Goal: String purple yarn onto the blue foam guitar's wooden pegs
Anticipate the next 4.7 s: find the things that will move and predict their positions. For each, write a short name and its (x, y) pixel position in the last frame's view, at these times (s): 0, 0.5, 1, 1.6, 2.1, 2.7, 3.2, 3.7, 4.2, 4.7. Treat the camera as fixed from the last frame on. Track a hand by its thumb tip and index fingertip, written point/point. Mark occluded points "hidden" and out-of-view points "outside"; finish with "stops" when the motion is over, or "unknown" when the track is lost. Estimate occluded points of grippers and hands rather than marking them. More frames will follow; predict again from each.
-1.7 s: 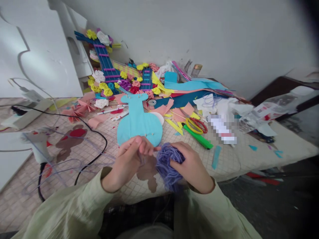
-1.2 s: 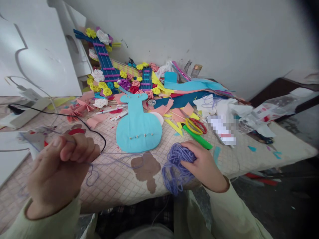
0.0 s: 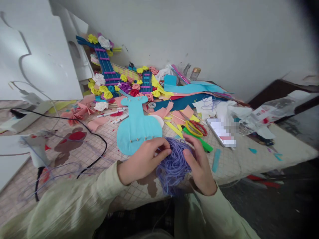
purple yarn bundle: (174, 165) (170, 169) (175, 152) (171, 155) (173, 155) (173, 151) (177, 160) (170, 161) (167, 154) (164, 155)
left hand: (171, 151)/(170, 154) (172, 158)/(175, 160) (159, 145)/(160, 146) (166, 150)/(165, 153) (165, 147)/(164, 152) (168, 155)/(164, 159) (165, 147)/(162, 152) (162, 148)/(162, 152) (165, 151)/(164, 154) (166, 150)/(160, 141)
right hand: (182, 150)/(184, 135) (174, 161)/(174, 148) (193, 152)/(194, 143) (174, 150)/(176, 138) (188, 147)/(188, 134) (174, 153)/(178, 143) (187, 151)/(184, 143) (169, 146)/(170, 142) (174, 144)/(171, 138) (169, 146)/(172, 140)

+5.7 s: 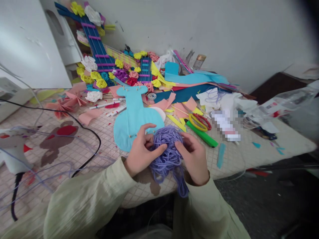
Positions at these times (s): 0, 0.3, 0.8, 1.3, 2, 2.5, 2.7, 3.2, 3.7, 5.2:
purple yarn bundle: (167, 153) (167, 154) (165, 156) (166, 160) (165, 166) (171, 169) (167, 165) (162, 173) (162, 167) (161, 167)
left hand: (166, 145)/(157, 129) (164, 146)/(163, 149) (163, 141)/(162, 138) (165, 149)/(154, 154) (168, 147)/(157, 156) (169, 153)/(157, 158) (171, 154)/(158, 154) (166, 152)/(158, 155) (165, 144)/(155, 154) (163, 146)/(163, 152)
right hand: (176, 141)/(177, 134) (176, 142)/(177, 135) (178, 143)/(174, 138) (175, 143)/(172, 136) (171, 150)/(171, 154) (176, 148)/(175, 153) (173, 150)/(171, 153) (170, 149)/(169, 152) (172, 148)/(171, 152) (172, 149)/(165, 145)

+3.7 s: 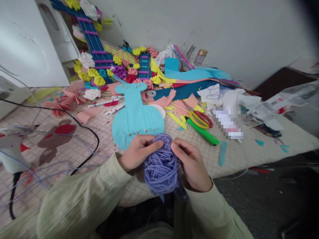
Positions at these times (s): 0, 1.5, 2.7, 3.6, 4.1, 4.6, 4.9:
left hand: (164, 143)/(154, 153) (163, 145)/(162, 150) (163, 146)/(157, 155) (163, 148)/(162, 150) (161, 142)/(159, 146) (161, 140)/(152, 152) (167, 151)/(161, 155)
right hand: (172, 146)/(170, 150) (172, 148)/(164, 143) (172, 146)/(172, 136) (168, 145)/(165, 136) (171, 147)/(167, 134) (172, 147)/(169, 136) (171, 146)/(168, 140)

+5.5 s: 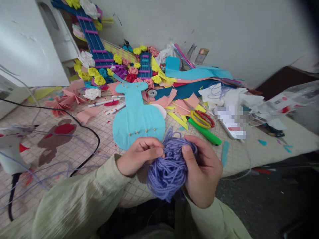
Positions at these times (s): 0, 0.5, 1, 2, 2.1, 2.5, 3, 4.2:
purple yarn bundle: (168, 169) (162, 169) (163, 169) (166, 167) (166, 168) (164, 168) stops
left hand: (166, 149)/(163, 158) (164, 149)/(164, 156) (163, 147)/(159, 154) (166, 144)/(156, 153) (169, 152)/(161, 153) (168, 151)/(167, 153) (169, 152)/(166, 155) (166, 149)/(163, 153)
right hand: (185, 146)/(185, 139) (176, 148)/(169, 151) (173, 154)/(171, 144) (177, 150)/(175, 143) (177, 149)/(175, 143) (178, 148)/(169, 148) (173, 149)/(171, 153) (168, 152)/(169, 152)

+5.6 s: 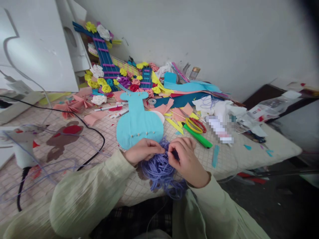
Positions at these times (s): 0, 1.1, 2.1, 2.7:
purple yarn bundle: (161, 169) (170, 198) (160, 198) (151, 191)
left hand: (165, 150)/(162, 153) (171, 176)/(166, 180) (145, 176)/(144, 182) (134, 176)/(132, 181)
right hand: (169, 152)/(170, 153) (177, 163)/(185, 174) (217, 151)/(203, 146) (220, 146)/(222, 140)

